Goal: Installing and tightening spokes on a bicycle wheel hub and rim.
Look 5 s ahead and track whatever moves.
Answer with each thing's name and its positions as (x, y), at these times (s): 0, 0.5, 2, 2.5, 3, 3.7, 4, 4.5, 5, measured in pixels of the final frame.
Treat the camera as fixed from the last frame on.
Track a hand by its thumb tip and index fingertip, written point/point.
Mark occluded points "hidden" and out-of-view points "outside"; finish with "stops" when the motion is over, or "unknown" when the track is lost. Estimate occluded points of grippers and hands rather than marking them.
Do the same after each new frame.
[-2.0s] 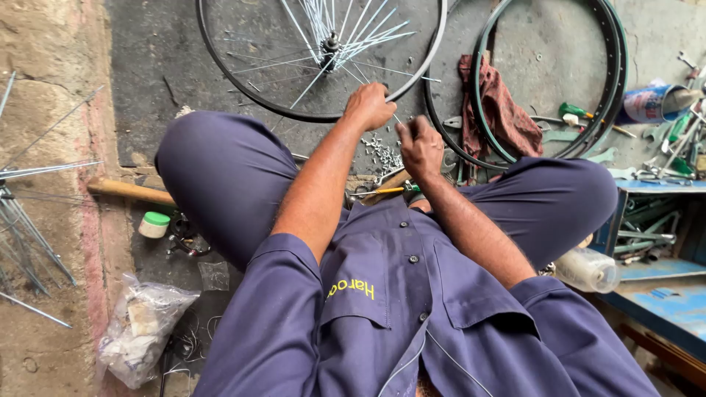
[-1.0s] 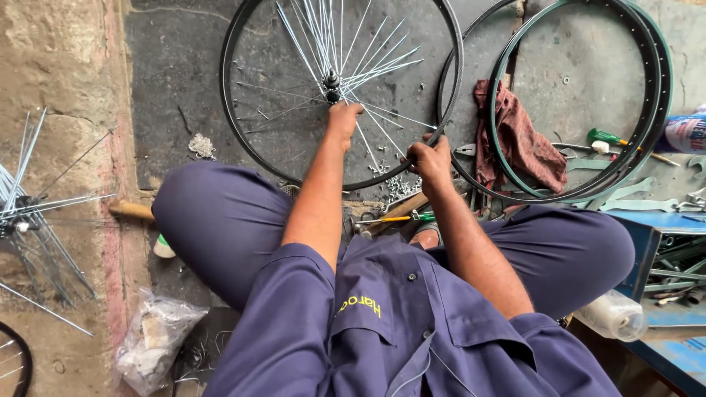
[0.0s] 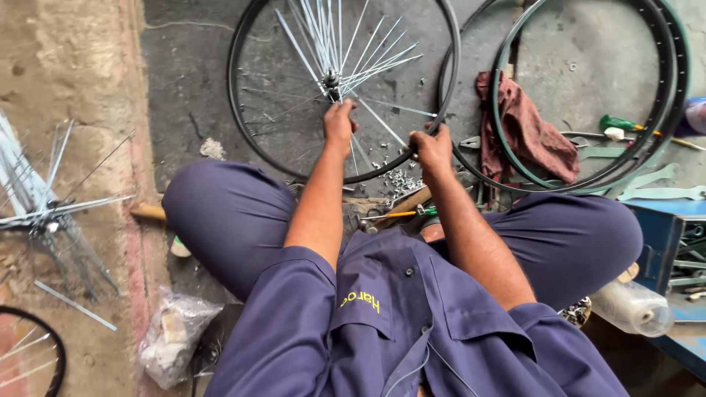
black bicycle wheel with loose spokes: (335, 79) (338, 85) (329, 71) (326, 70) (323, 70) (335, 51) (342, 49) (330, 51) (328, 64)
left hand: (347, 100)/(353, 106) (349, 129)/(335, 130) (386, 147)/(376, 145) unknown

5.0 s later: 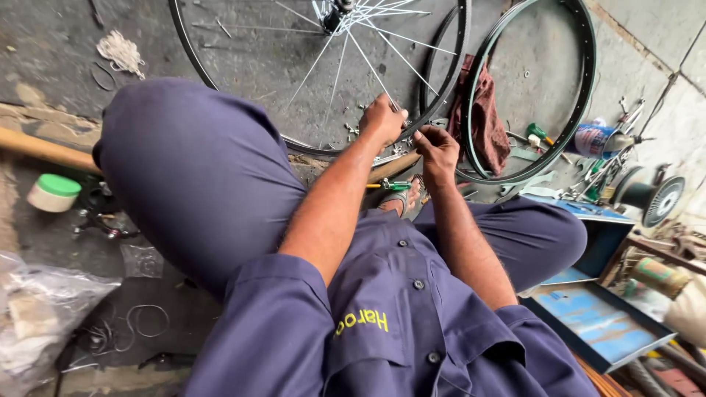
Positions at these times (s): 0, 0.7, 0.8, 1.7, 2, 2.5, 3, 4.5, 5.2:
black bicycle wheel with loose spokes: (335, 20) (334, 15) (335, 15) (340, 12) (344, 8) (345, 8) (345, 8) (348, 11) (353, 6)
left hand: (405, 112)/(391, 107) (406, 107)/(395, 112) (406, 107)/(394, 112) (422, 110)/(407, 119) (419, 108)/(405, 115) (417, 106)/(405, 120) (415, 107)/(406, 118) (349, 96)/(345, 96) (395, 123)/(388, 112)
right hand: (414, 134)/(418, 131) (405, 126)/(408, 124) (406, 126)/(409, 123) (418, 130)/(420, 122) (419, 128)/(420, 119) (423, 128)/(418, 117) (419, 126)/(417, 115) (426, 119)/(428, 113) (423, 137)/(432, 133)

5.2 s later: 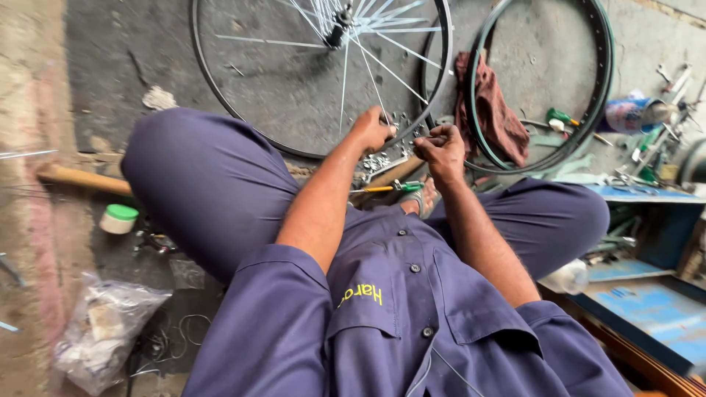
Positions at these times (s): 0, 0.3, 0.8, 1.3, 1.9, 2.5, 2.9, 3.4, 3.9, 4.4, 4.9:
left hand: (393, 130)/(386, 120) (402, 120)/(391, 109) (406, 114)/(396, 110) (404, 108)/(394, 106) (401, 107)/(392, 110) (404, 112)/(395, 114) (412, 122)/(401, 112) (410, 122)/(397, 111) stops
right hand: (418, 138)/(428, 133) (405, 145)/(406, 141) (410, 131)/(415, 128) (404, 129)/(407, 126) (403, 131)/(407, 126) (406, 133)/(411, 129) (410, 132)/(411, 127) (411, 139)/(413, 129) (411, 133)/(409, 130) stops

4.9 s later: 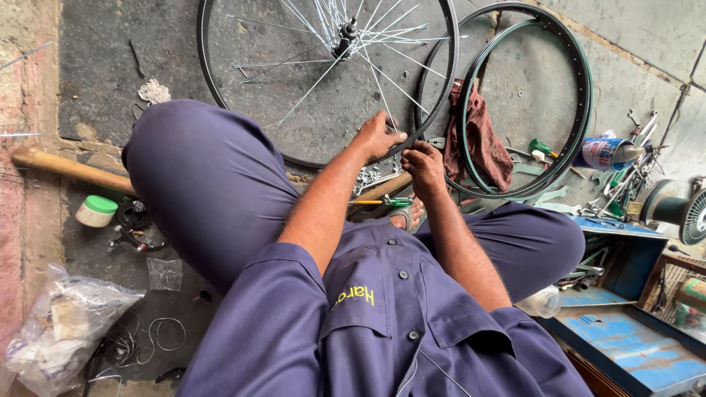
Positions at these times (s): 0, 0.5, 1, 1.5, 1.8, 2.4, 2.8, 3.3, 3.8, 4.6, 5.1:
black bicycle wheel with loose spokes: (341, 42) (340, 40) (340, 40) (342, 39) (345, 41) (351, 51) (343, 48) (351, 45) (359, 39) (365, 39) (359, 26)
left hand: (404, 137)/(393, 124) (404, 136)/(394, 119) (401, 126)/(391, 124) (403, 136)/(395, 120) (401, 124)/(380, 109) (317, 64)/(314, 63) (313, 72)/(304, 74) (355, 118)/(347, 125) (390, 127)/(387, 127) (416, 123)/(412, 131) (420, 104)/(406, 96)
right hand: (406, 150)/(405, 144) (408, 149)/(407, 143) (416, 144)/(414, 139) (422, 137)/(412, 144) (413, 132)/(409, 144) (409, 140)/(409, 147) (407, 132)/(412, 138) (410, 126)/(417, 129) (430, 127)/(429, 120) (446, 136)/(443, 140) (439, 133)/(437, 128)

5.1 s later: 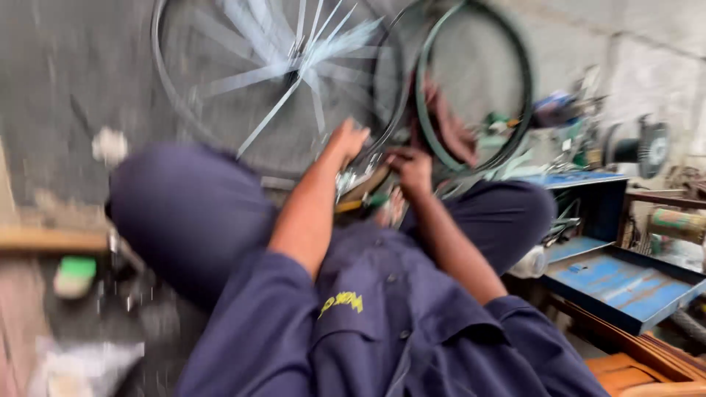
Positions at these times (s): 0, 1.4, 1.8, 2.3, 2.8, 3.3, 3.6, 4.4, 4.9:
black bicycle wheel with loose spokes: (289, 66) (281, 75) (277, 54) (271, 38) (272, 37) (268, 36) (268, 31) (270, 24) (274, 31)
left hand: (367, 128)/(353, 120) (359, 132)/(352, 133) (365, 133)/(356, 138) (358, 117)/(347, 105) (349, 118)/(333, 106) (346, 115)/(329, 102) (346, 115)/(328, 101) (355, 105)/(332, 94) (353, 111)/(350, 104)
right hand: (390, 157)/(387, 152) (364, 150)/(374, 144) (363, 145)/(366, 138) (359, 129)/(362, 124) (354, 128)/(357, 125) (351, 127)/(353, 123) (351, 125)/(353, 122) (356, 118)/(360, 111) (360, 116)/(360, 114)

